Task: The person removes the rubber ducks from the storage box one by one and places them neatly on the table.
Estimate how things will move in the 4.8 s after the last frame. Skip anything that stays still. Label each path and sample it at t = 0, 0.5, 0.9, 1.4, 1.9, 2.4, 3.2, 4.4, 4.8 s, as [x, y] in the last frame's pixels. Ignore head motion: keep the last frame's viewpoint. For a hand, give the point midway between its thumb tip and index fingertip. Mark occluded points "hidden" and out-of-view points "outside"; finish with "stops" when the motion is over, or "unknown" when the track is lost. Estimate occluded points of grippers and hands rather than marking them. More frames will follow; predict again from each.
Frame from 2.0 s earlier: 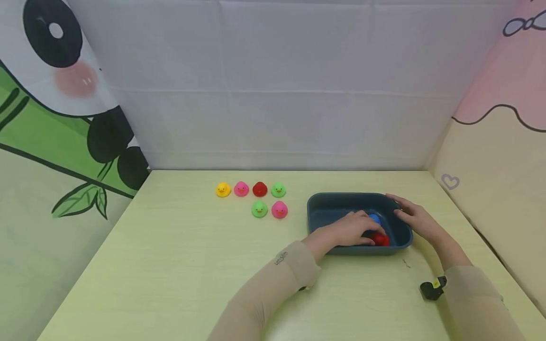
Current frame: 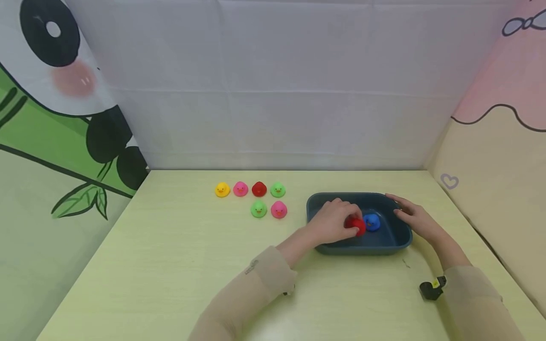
red rubber duck: [357, 226] [349, 220] [342, 214] [324, 205] [296, 193] [270, 187] [245, 189] [240, 206] [240, 209]
left hand: [350, 225] [343, 217] [335, 213] [316, 203] [287, 193] [260, 187] [237, 188] [235, 204] [234, 205]

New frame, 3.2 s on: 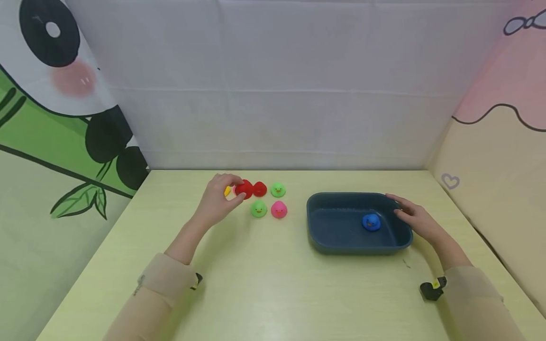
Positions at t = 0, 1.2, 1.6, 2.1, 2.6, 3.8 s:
red rubber duck: [244, 189] [240, 206] [240, 209] [240, 209] [240, 209] hidden
left hand: [236, 188] [235, 204] [233, 206] [231, 202] [232, 196] [269, 189]

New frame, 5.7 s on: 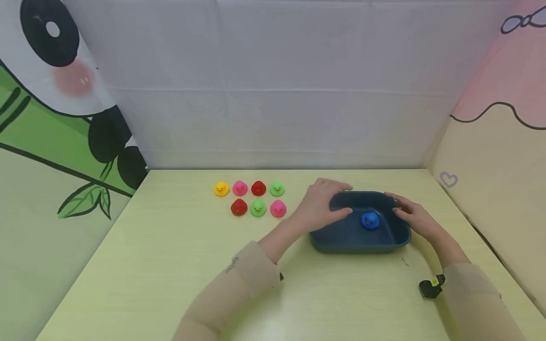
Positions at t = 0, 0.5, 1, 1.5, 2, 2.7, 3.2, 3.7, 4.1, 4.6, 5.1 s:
blue rubber duck: [370, 221] [370, 221] [370, 221] [370, 221] [369, 221] [367, 220] [367, 220] [367, 220] [366, 221] [361, 219] [349, 209]
left hand: [343, 199] [353, 208] [359, 216] [362, 221] [361, 223] [357, 222] [359, 222] [358, 222] [357, 222] [351, 219] [340, 209]

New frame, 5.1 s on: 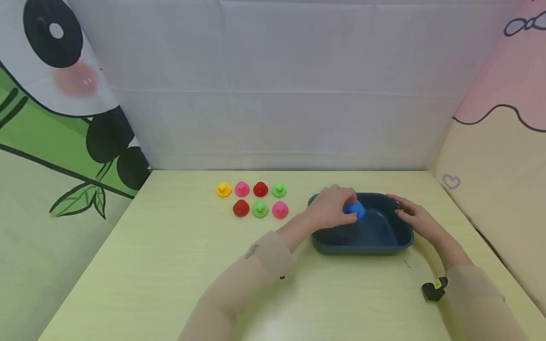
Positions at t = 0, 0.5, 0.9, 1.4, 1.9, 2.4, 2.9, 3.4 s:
blue rubber duck: [355, 210] [336, 201] [320, 194] [286, 186] [256, 187] [230, 189] [219, 194] hidden
left hand: [346, 210] [328, 200] [310, 195] [274, 188] [244, 189] [219, 191] [209, 195] unknown

